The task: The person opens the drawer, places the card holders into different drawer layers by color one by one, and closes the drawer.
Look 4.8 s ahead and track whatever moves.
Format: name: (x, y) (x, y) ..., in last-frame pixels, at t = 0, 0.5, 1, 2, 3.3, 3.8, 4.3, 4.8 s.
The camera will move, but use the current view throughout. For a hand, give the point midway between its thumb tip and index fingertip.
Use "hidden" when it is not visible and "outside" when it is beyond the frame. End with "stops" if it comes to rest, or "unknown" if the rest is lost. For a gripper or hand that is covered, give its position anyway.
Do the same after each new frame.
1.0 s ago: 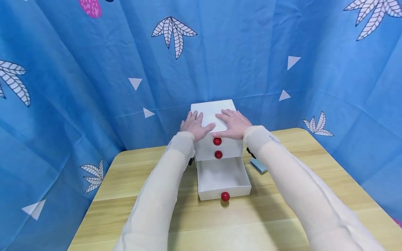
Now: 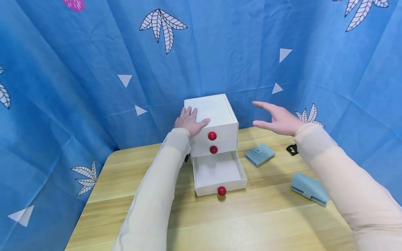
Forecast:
long light-blue card holder: (310, 190) (310, 190) (310, 190) (307, 192) (281, 186) (270, 183) stops
right hand: (251, 113) (271, 139) (282, 170) (299, 187) (274, 184) (263, 181) (268, 177) (268, 179)

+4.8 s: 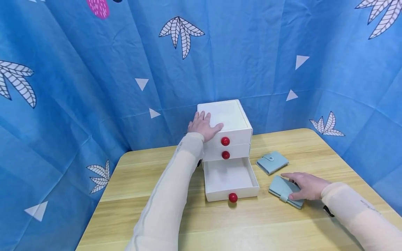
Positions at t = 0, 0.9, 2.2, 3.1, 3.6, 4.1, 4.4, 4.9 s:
long light-blue card holder: (286, 192) (287, 193) (286, 194) (288, 194) (287, 193) (288, 193) (289, 191) (284, 180)
right hand: (283, 188) (286, 188) (285, 184) (286, 189) (284, 185) (285, 186) (286, 184) (283, 174)

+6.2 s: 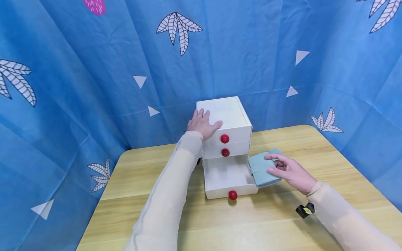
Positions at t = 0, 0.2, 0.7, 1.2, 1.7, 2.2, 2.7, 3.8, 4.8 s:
long light-blue card holder: (264, 169) (261, 168) (257, 165) (246, 167) (238, 168) (231, 171) (223, 176) (216, 179) (214, 179)
right hand: (264, 164) (261, 162) (256, 160) (245, 161) (236, 162) (229, 169) (220, 174) (218, 181) (218, 183)

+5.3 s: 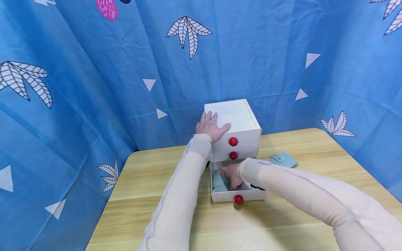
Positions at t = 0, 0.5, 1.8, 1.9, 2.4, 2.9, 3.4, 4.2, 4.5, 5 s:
small light-blue card holder with snap button: (283, 161) (283, 161) (283, 161) (283, 161) (283, 161) (281, 166) (280, 167) (279, 169) (279, 172) (284, 178)
right hand: (225, 187) (226, 184) (276, 158) (278, 157) (281, 156) (274, 162) (274, 165) (273, 168) (275, 171) (277, 179)

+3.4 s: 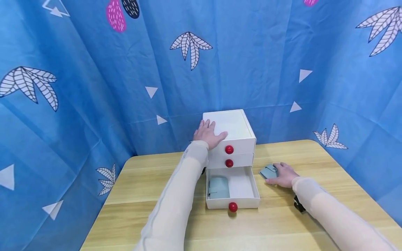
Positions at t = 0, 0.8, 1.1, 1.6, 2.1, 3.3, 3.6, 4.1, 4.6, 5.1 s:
small light-blue card holder with snap button: (274, 174) (272, 176) (272, 178) (276, 185) (280, 188) (284, 191) (285, 190) stops
right hand: (269, 173) (268, 176) (269, 179) (272, 187) (275, 191) (279, 193) (281, 192) (281, 191) (278, 182) (279, 184)

